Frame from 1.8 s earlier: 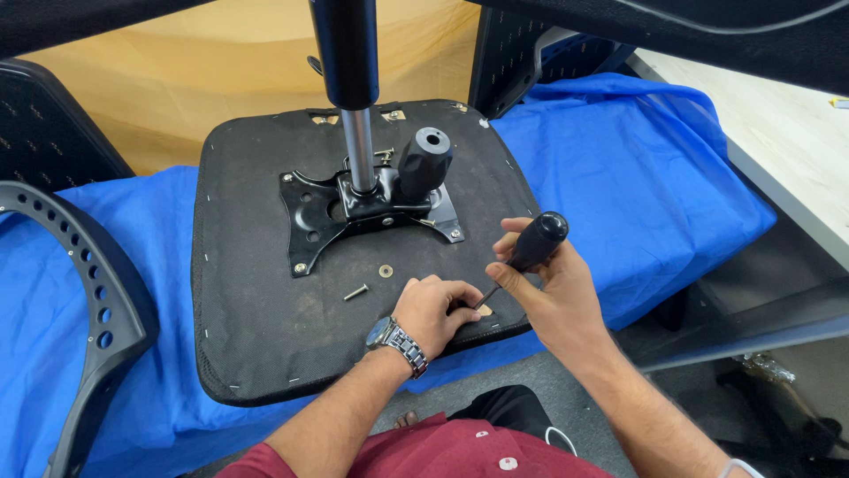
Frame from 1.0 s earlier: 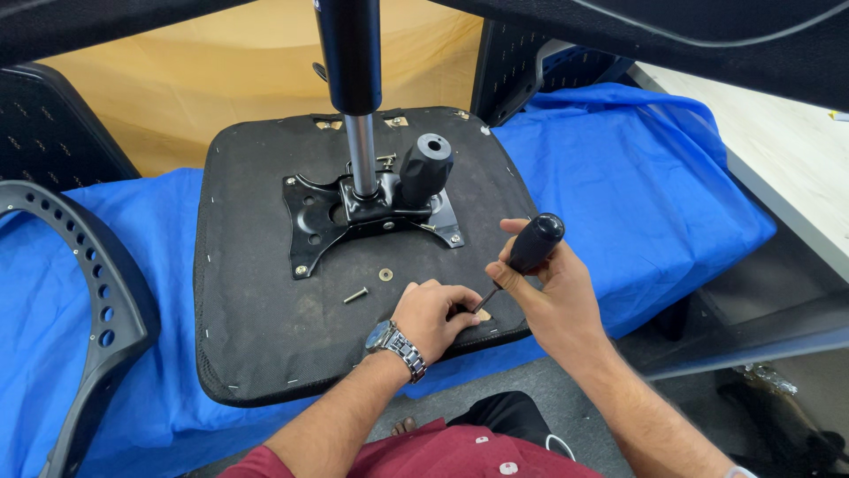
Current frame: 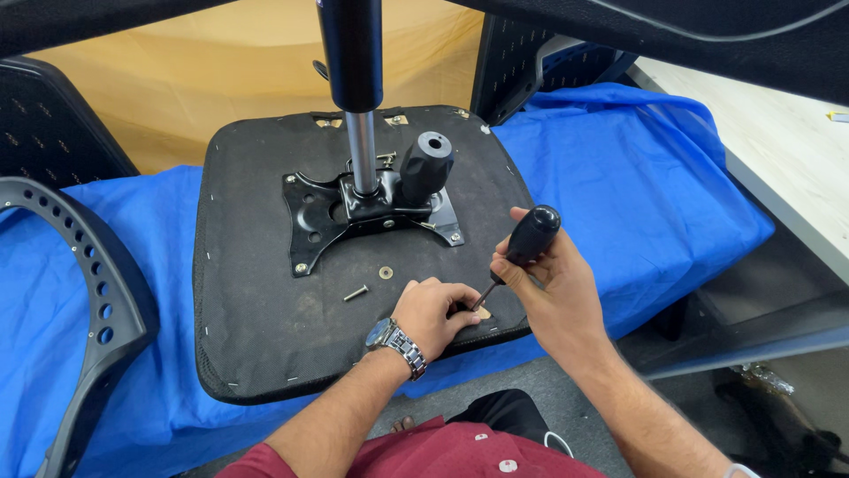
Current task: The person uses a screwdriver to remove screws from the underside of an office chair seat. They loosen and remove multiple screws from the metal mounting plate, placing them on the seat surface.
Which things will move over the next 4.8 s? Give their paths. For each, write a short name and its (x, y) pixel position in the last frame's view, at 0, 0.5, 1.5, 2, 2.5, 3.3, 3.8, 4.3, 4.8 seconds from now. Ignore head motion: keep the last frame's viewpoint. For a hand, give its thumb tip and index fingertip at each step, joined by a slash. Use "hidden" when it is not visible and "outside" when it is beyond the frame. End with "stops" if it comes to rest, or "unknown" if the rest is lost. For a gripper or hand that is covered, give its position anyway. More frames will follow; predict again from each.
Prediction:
right hand: (494, 263)/(512, 215) (495, 262)/(510, 217) (488, 274)/(499, 227) (489, 275)/(499, 227) (493, 275)/(502, 225) (485, 274)/(500, 249) (483, 274)/(498, 245) (485, 274)/(500, 237) (485, 272)/(501, 233)

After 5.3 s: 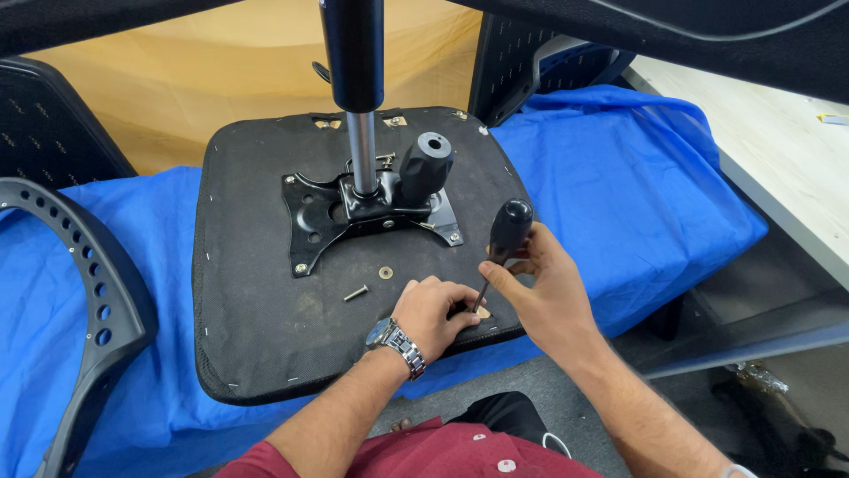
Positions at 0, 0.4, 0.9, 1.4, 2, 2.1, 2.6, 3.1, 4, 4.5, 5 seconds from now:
right hand: (481, 268)/(495, 237) (481, 272)/(496, 236) (484, 269)/(495, 238) (487, 270)/(499, 233) (493, 265)/(499, 231) (498, 272)/(500, 223) (493, 269)/(495, 227) (492, 268)/(502, 223) (483, 276)/(495, 231) stops

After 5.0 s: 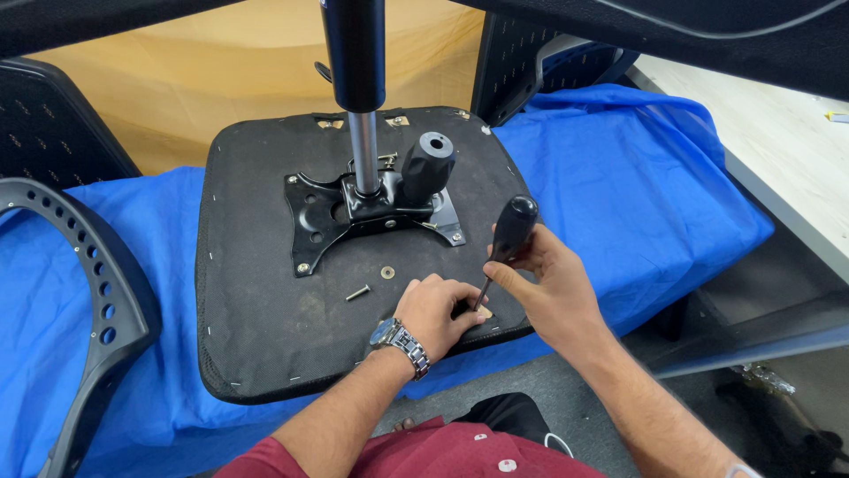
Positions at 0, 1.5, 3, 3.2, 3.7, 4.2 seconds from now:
black-handled screwdriver: (505, 242) (505, 235) (514, 238) (518, 237) (521, 236) (524, 243)
right hand: (486, 269)/(494, 235) (490, 260)/(497, 225) (495, 261)/(508, 228) (506, 259)/(511, 216) (508, 255)/(513, 213) (495, 260)/(510, 222)

